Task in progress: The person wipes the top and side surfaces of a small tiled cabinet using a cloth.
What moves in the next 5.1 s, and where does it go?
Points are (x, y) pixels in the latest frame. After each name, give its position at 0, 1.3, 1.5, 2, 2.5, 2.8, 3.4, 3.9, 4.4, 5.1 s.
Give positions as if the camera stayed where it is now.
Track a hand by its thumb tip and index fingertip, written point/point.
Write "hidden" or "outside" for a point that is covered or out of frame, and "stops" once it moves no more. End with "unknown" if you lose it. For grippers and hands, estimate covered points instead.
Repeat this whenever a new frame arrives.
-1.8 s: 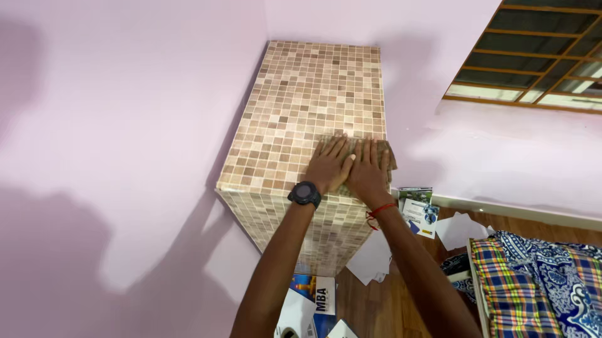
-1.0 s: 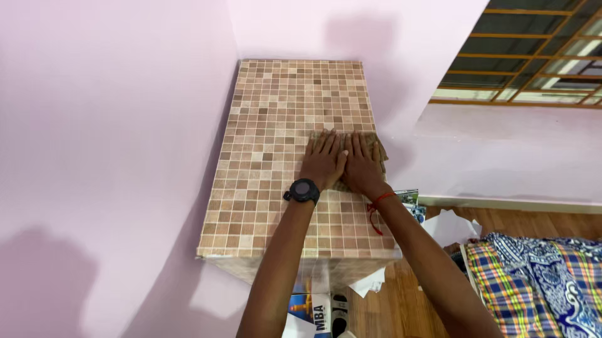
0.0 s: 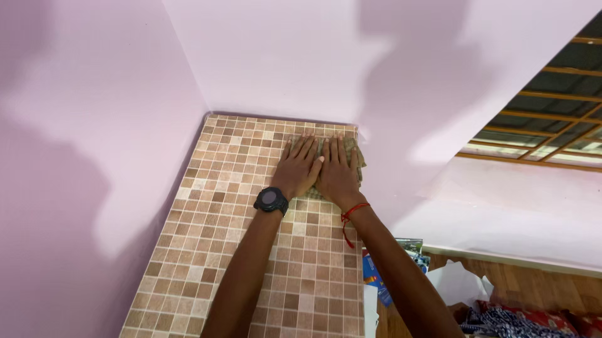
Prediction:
olive-brown cloth: (323, 164) (319, 159) (310, 176) (283, 244) (250, 300) (262, 270) (274, 177) (270, 150) (273, 153) (250, 227)
left hand: (320, 159)/(315, 140) (318, 154)/(311, 134) (308, 172)/(302, 151) (277, 248)/(275, 217) (241, 317)/(240, 273) (254, 278)/(251, 241) (272, 177)/(263, 155) (269, 149)/(256, 133) (270, 153)/(259, 135) (247, 228)/(238, 203)
right hand: (315, 171)/(327, 143) (312, 163)/(323, 136) (301, 181)/(314, 155) (282, 245)/(291, 213) (249, 299)/(259, 264) (261, 269)/(271, 235) (268, 181)/(274, 154) (264, 157)/(267, 133) (265, 156)/(270, 133) (242, 230)/(251, 201)

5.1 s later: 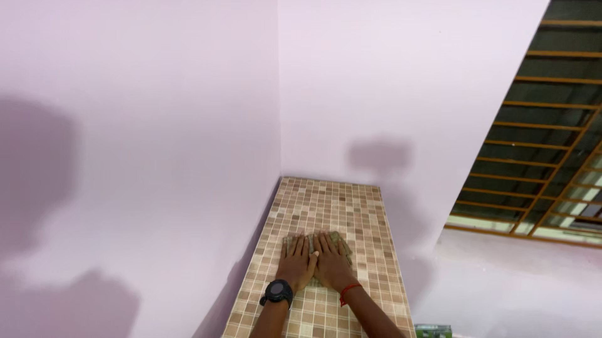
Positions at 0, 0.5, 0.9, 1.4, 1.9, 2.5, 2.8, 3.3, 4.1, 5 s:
olive-brown cloth: (316, 255) (282, 317) (289, 273) (288, 200) (285, 190) (286, 210) (274, 246) (242, 310) (254, 307) (314, 242)
left hand: (316, 253)/(306, 237) (280, 320)/(266, 293) (288, 273)/(273, 253) (287, 197)/(273, 189) (283, 188)/(270, 181) (285, 208)/(273, 199) (272, 243)/(260, 230) (246, 318)/(227, 295) (259, 317)/(238, 297) (321, 246)/(297, 235)
right hand: (311, 257)/(316, 236) (277, 321)/(280, 290) (281, 279)/(284, 254) (284, 200)/(284, 185) (283, 194)/(278, 178) (283, 210)/(280, 196) (269, 246)/(267, 227) (238, 313)/(233, 284) (249, 314)/(241, 283) (313, 244)/(301, 226)

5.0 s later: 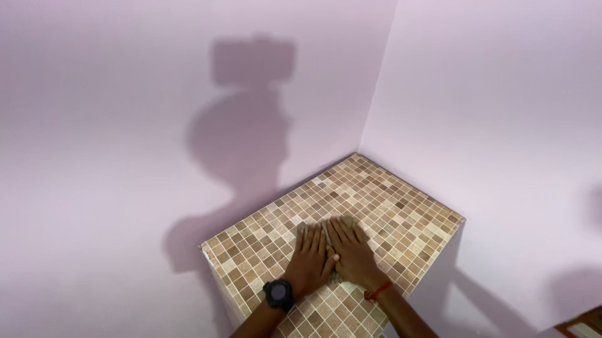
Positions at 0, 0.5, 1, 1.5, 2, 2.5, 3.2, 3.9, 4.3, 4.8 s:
olive-brown cloth: (333, 245) (330, 311) (341, 272) (369, 289) (395, 233) (405, 234) (401, 223) (379, 185) (392, 193) (440, 250)
left hand: (335, 254)/(321, 229) (337, 337)/(316, 300) (350, 286)/(327, 256) (392, 313)/(353, 284) (408, 240)/(380, 218) (422, 243)/(392, 219) (414, 231)/(391, 210) (386, 187)/(371, 174) (401, 194)/(385, 180) (451, 266)/(424, 236)
right hand: (331, 247)/(331, 223) (324, 323)/(326, 288) (336, 274)/(331, 245) (369, 294)/(358, 263) (393, 237)/(383, 212) (403, 238)/(394, 215) (399, 229)/(390, 208) (379, 188)/(374, 174) (389, 194)/(384, 177) (436, 258)/(432, 230)

